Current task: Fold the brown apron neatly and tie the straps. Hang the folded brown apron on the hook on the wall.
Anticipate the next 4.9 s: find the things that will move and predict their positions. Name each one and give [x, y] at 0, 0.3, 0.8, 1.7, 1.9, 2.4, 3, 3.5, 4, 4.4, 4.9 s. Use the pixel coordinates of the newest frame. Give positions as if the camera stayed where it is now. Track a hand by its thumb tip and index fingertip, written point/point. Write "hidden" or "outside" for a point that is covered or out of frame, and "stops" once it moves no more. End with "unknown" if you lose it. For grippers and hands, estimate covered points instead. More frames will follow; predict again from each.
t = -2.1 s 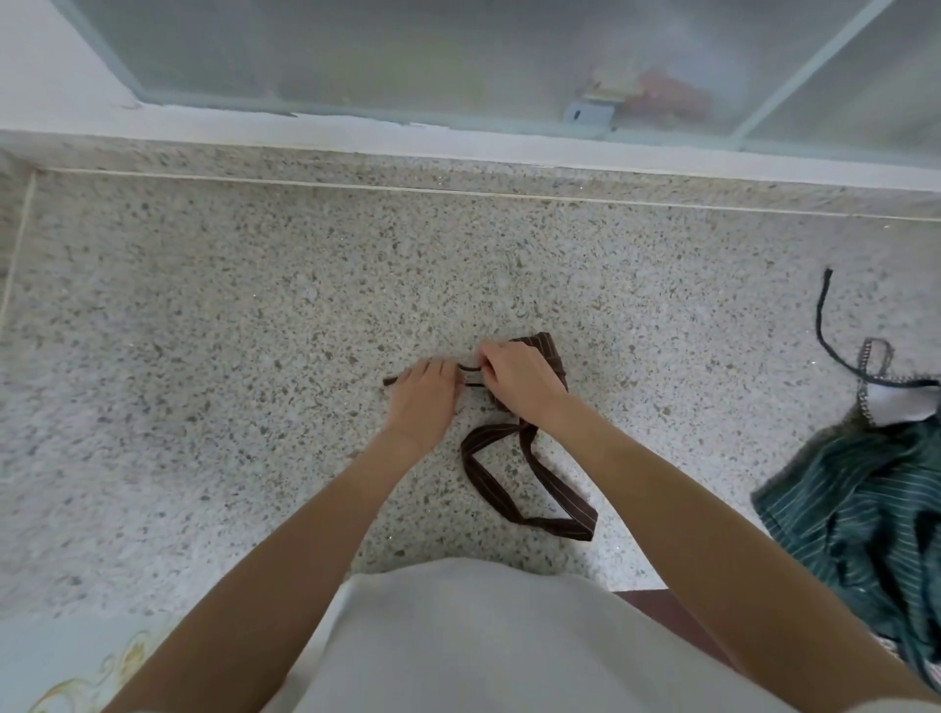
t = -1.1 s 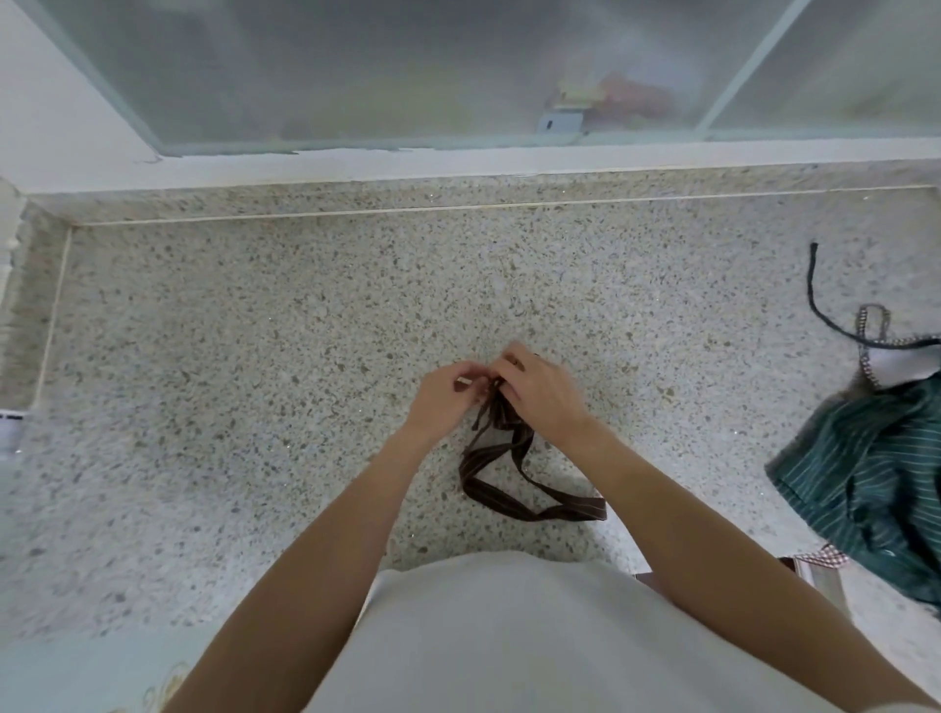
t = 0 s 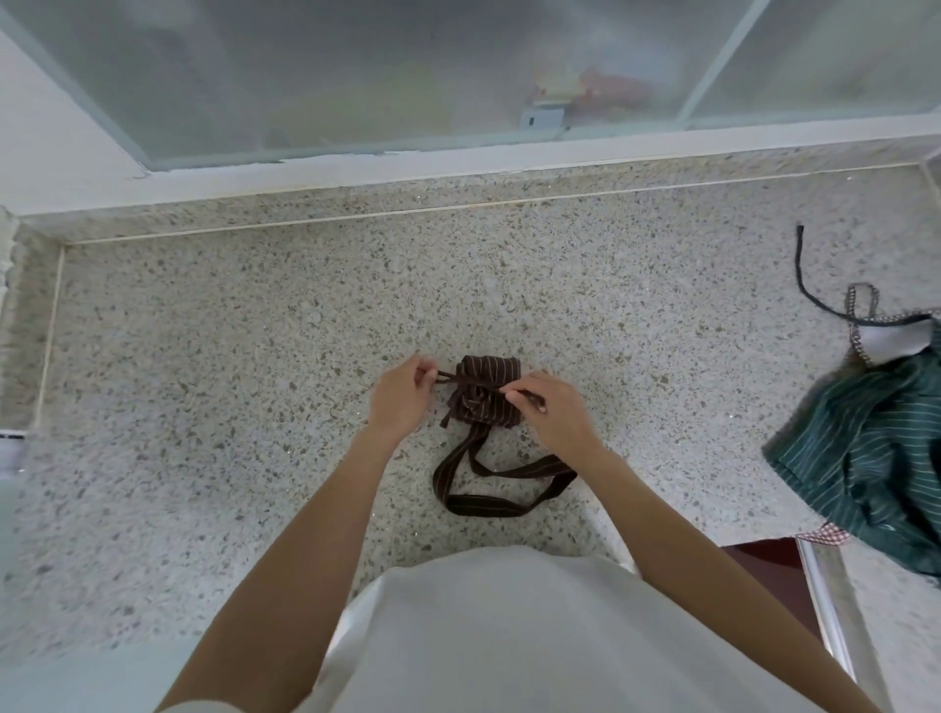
brown striped apron: [487, 390] [485, 395] [490, 399] outside outside hidden outside outside outside outside outside
left hand: [433, 368]/[434, 365] [471, 450]/[483, 448] [478, 511]/[497, 510] outside unknown
right hand: [508, 392]/[501, 383] [539, 478]/[565, 428] [546, 548]/[554, 531] outside unknown

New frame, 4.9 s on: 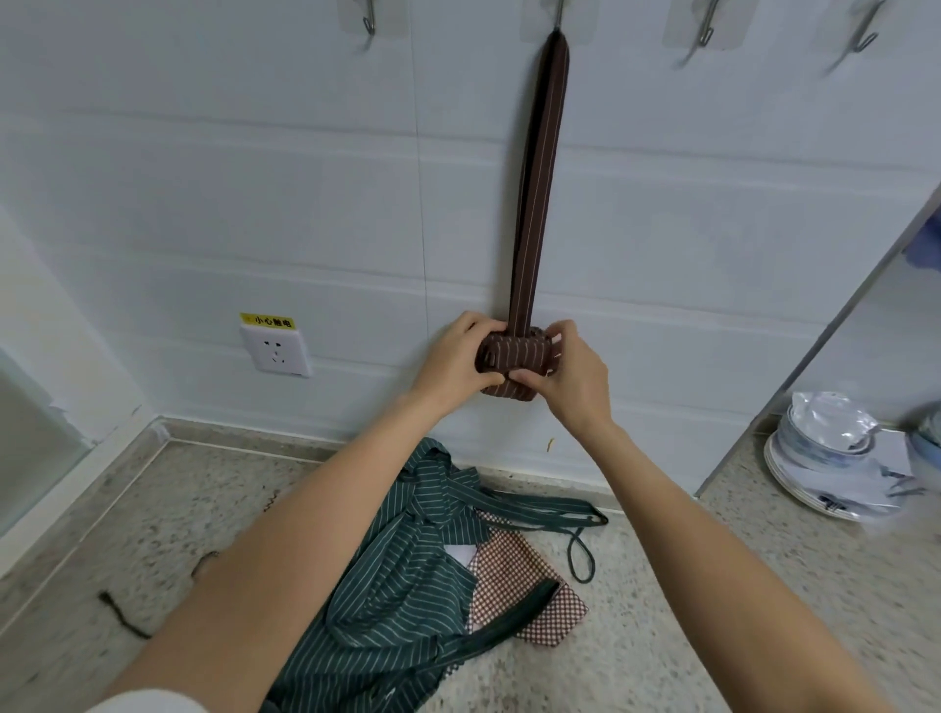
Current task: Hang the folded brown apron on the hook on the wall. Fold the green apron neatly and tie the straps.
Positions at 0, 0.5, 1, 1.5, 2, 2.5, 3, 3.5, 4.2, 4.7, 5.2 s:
green striped apron: [385, 595] [385, 595] [361, 580] [362, 582] [354, 623] [335, 619] outside outside outside outside outside
second green striped apron: hidden hidden hidden hidden hidden hidden [429, 528] [378, 598] [335, 659] [292, 703] [292, 703]
left hand: [505, 379]/[504, 326] [451, 403]/[425, 349] [366, 571]/[335, 536] [340, 547]/[342, 539] [330, 680]/[303, 622] [289, 627]/[247, 608] outside outside outside unknown
right hand: [511, 375]/[547, 341] [507, 431]/[518, 408] [405, 499]/[401, 439] [464, 465]/[460, 446] [353, 554]/[369, 490] [375, 522]/[347, 508] outside outside outside outside outside

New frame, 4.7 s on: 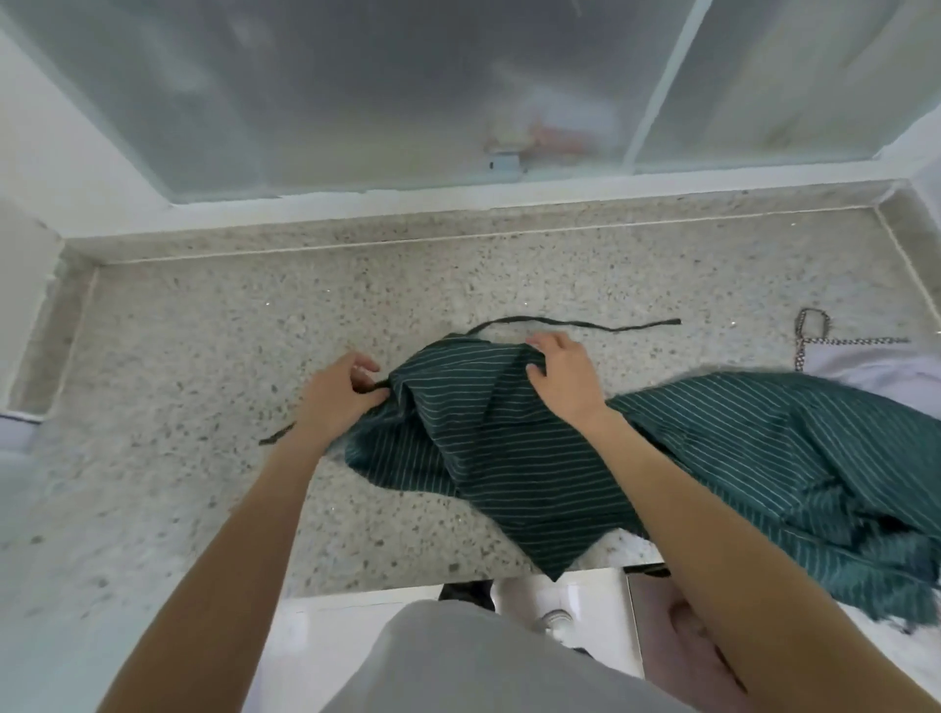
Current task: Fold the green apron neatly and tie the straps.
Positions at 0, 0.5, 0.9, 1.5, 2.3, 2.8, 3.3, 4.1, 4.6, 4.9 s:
green striped apron: [485, 434] [439, 451] [458, 447] [484, 460] [414, 633] outside [200, 489] [285, 437] [263, 415] [258, 409]
left hand: [389, 391]/[376, 374] [354, 368]/[355, 360] [364, 385]/[369, 354] [432, 456]/[383, 380] [315, 600]/[311, 556] outside/[112, 637] [42, 329]/[60, 319] [253, 340]/[246, 301] [278, 312]/[269, 281] [390, 393]/[389, 358]
right hand: [532, 364]/[530, 339] [453, 421]/[448, 419] [451, 368]/[447, 363] [529, 471]/[519, 381] [448, 600]/[458, 549] [328, 538]/[334, 541] [299, 282]/[309, 287] [327, 365]/[355, 309] [379, 302]/[392, 285] [435, 425]/[468, 422]

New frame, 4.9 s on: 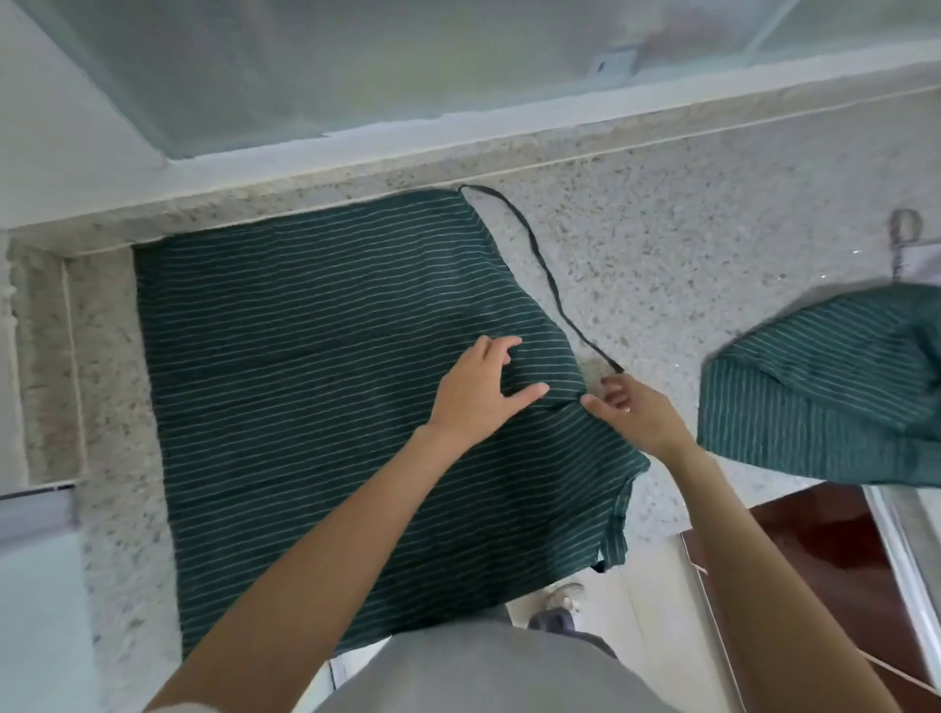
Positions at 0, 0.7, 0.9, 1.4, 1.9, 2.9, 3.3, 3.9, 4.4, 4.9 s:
green striped apron: [368, 419] [355, 434] [355, 434] [429, 421] [474, 410] [542, 436] [518, 427] [472, 441] [439, 462] [425, 451]
left hand: [545, 379]/[520, 334] [451, 447]/[428, 409] [452, 445]/[434, 416] [547, 484]/[522, 395] [592, 439]/[541, 366] [666, 457]/[644, 425] [664, 481]/[650, 430] [490, 618]/[469, 583] [384, 546]/[373, 516] [367, 647]/[356, 613]
right hand: [580, 401]/[599, 389] [504, 462]/[503, 438] [534, 437]/[542, 432] [707, 290]/[711, 275] [641, 408]/[649, 333] [722, 407]/[728, 401] [764, 411]/[764, 390] [602, 563]/[599, 555] [578, 457]/[575, 439] [550, 549]/[552, 532]

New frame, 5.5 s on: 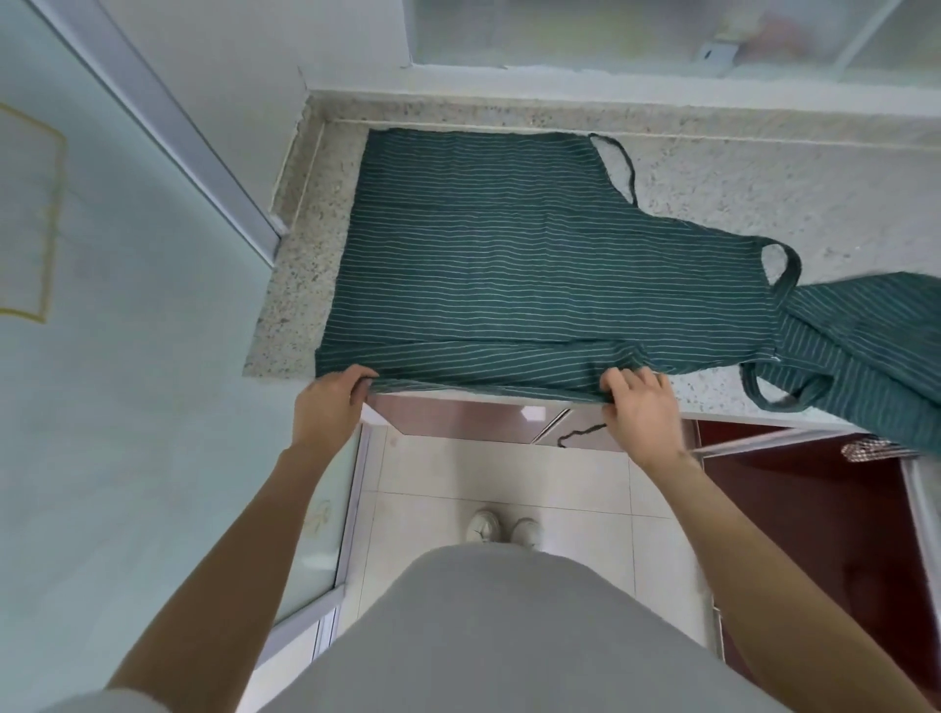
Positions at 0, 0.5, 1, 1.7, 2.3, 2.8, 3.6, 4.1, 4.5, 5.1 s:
green striped apron: [515, 272] [525, 276] [507, 214] [499, 229] [503, 211] [516, 219] [546, 219] [549, 225] [543, 224] [529, 224]
left hand: [362, 379]/[368, 375] [342, 362]/[346, 350] [369, 117]/[364, 118] [400, 133]/[398, 141] [520, 183]/[517, 171] [559, 273]/[567, 236] [637, 199]/[619, 200] [649, 282]/[633, 234] [639, 303]/[620, 250] [481, 313]/[476, 285]
right hand: [619, 412]/[611, 395] [630, 348]/[624, 346] [629, 97]/[635, 105] [583, 132]/[589, 139] [590, 170]/[602, 157] [667, 288]/[676, 282] [728, 260]/[732, 266] [727, 264]/[731, 263] [786, 258]/[796, 240] [557, 313]/[542, 292]

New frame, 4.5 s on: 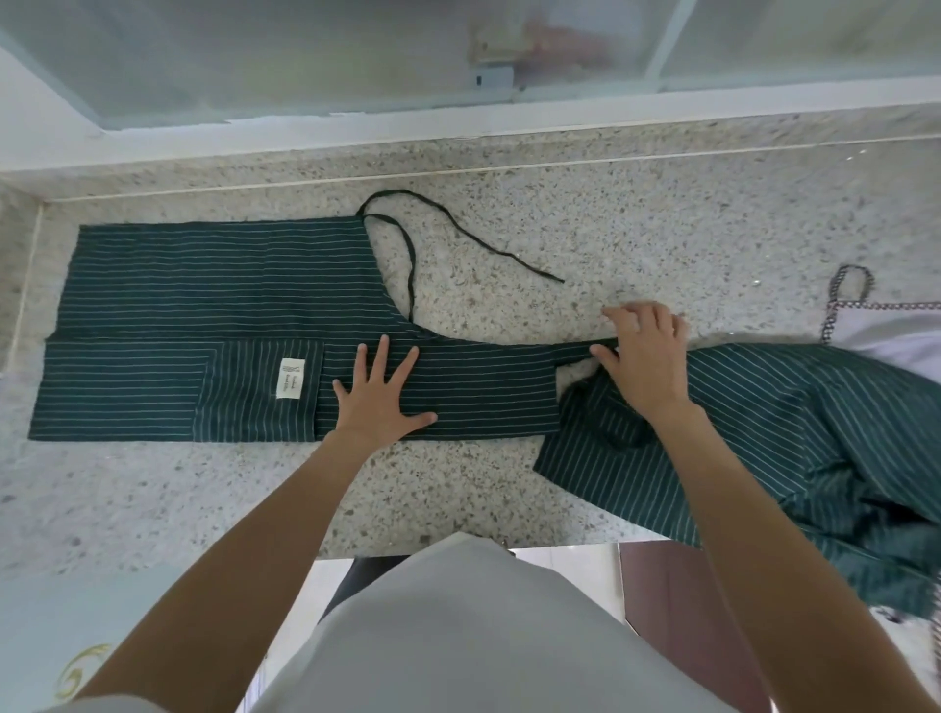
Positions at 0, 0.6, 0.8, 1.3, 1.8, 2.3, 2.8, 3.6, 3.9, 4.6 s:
green striped apron: [294, 345] [281, 344] [273, 350] [242, 369] [275, 309] [280, 300] [288, 298] [295, 341] [312, 351] [299, 357]
left hand: [438, 415]/[414, 346] [248, 455]/[245, 415] [210, 454]/[208, 410] [135, 443]/[146, 438] [115, 273]/[129, 268] [135, 270]/[139, 273] [189, 281]/[194, 262] [355, 394]/[350, 342] [367, 404]/[361, 348] [159, 396]/[163, 376]
right hand: [598, 345]/[612, 318] [329, 452]/[312, 426] [311, 432]/[302, 406] [347, 447]/[334, 428] [322, 247]/[330, 240] [325, 229]/[335, 228] [358, 270]/[346, 240] [500, 361]/[520, 322] [551, 337]/[550, 306] [274, 396]/[287, 375]

